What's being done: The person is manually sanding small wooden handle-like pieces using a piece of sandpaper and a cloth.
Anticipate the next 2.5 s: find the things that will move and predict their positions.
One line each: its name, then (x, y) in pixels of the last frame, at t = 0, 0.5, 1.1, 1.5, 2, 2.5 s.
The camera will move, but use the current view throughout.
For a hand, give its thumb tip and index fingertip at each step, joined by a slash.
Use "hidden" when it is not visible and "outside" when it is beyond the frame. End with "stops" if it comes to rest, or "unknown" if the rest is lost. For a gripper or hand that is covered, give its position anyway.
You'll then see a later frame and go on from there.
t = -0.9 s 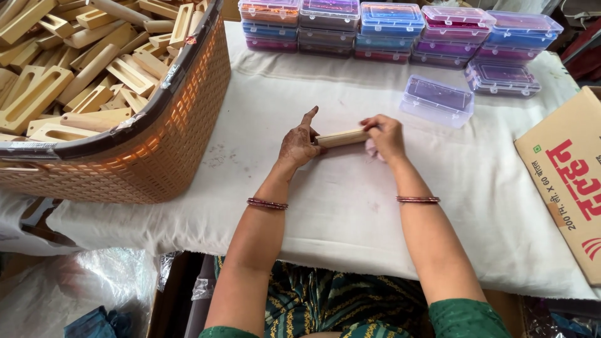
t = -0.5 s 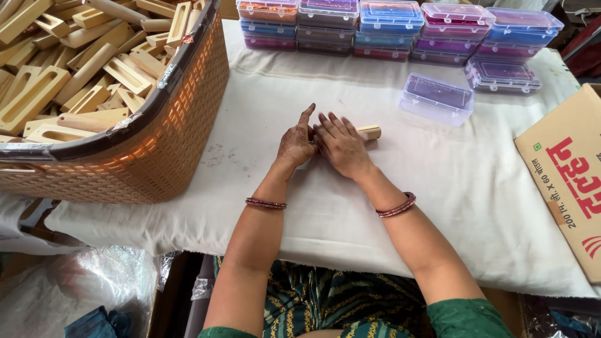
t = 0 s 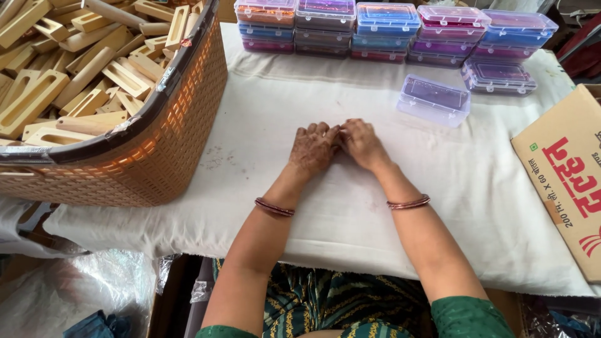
light wooden handle piece: (337, 139) (325, 116) (340, 130) (337, 141) (315, 107) (339, 135)
small pale pink sanding cloth: (354, 127) (345, 115) (376, 119) (349, 118) (329, 136) hidden
left hand: (333, 148)/(333, 124) (323, 114)/(322, 104) (337, 125)/(342, 119) (334, 126)/(345, 122) (322, 117)/(317, 106) (328, 142)/(325, 125)
right hand: (343, 133)/(344, 125) (344, 124)/(345, 105) (380, 111)/(379, 99) (334, 134)/(338, 101) (324, 134)/(331, 104) (357, 121)/(345, 114)

